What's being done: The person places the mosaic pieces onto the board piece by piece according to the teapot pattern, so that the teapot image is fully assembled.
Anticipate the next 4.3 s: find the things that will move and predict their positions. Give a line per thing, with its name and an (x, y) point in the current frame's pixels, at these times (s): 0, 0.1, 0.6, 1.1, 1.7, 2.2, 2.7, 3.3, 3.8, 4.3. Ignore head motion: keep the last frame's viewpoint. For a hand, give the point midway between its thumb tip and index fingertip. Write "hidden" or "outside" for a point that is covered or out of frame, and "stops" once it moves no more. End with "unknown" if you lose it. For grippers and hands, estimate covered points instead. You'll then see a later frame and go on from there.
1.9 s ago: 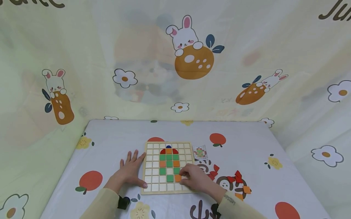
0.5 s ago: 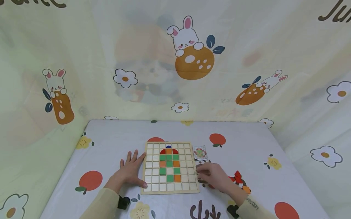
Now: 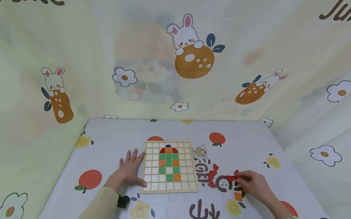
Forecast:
orange square tile: (246, 189) (246, 189) (246, 189) (246, 188) (226, 179) (194, 176) (176, 177) (164, 178) stops
right hand: (239, 176) (243, 178) (249, 184) (250, 185) (230, 178) (199, 174) (180, 176) (171, 177) stops

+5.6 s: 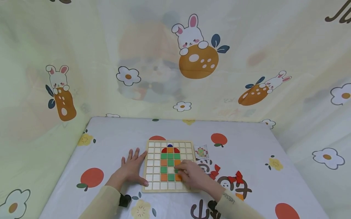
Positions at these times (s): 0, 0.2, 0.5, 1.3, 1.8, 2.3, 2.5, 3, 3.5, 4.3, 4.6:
orange square tile: (240, 196) (240, 196) (240, 197) (240, 197) (240, 197) (227, 187) (214, 181) (187, 172) (177, 170) (172, 169) (172, 169)
right hand: (182, 168) (196, 167) (219, 171) (243, 193) (244, 194) (232, 185) (219, 180) (193, 171) (183, 169) (178, 168) (178, 167)

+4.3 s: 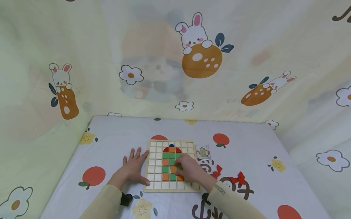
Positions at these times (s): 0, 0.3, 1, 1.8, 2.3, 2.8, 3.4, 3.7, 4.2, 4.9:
right hand: (180, 168) (180, 167) (179, 168) (190, 163) (223, 164) (226, 165) (224, 166) (224, 168) (224, 169) (226, 170)

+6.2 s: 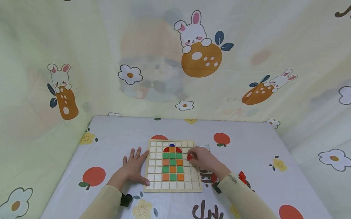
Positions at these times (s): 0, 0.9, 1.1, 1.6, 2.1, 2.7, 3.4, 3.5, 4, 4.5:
right hand: (193, 157) (190, 155) (190, 155) (192, 156) (194, 154) (215, 162) (220, 174) (220, 174) (222, 175) (221, 171)

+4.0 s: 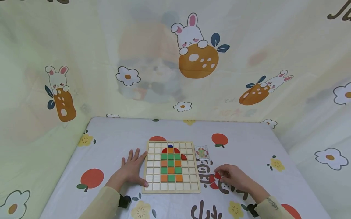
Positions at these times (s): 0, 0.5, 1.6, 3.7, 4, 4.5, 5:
red quarter-circle tile: (218, 175) (216, 172) (191, 163) stops
right hand: (220, 175) (219, 171) (195, 162) (211, 170) (217, 178) (219, 185) (219, 185)

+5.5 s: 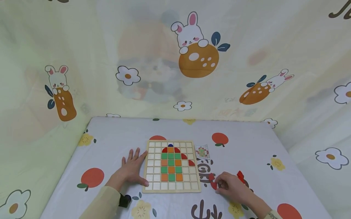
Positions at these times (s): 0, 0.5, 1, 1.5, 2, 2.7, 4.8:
red quarter-circle tile: (214, 185) (214, 184) (216, 182) (213, 185) (213, 186) (210, 181) (192, 170)
right hand: (219, 185) (219, 183) (220, 182) (215, 186) (217, 184) (213, 179) (198, 168)

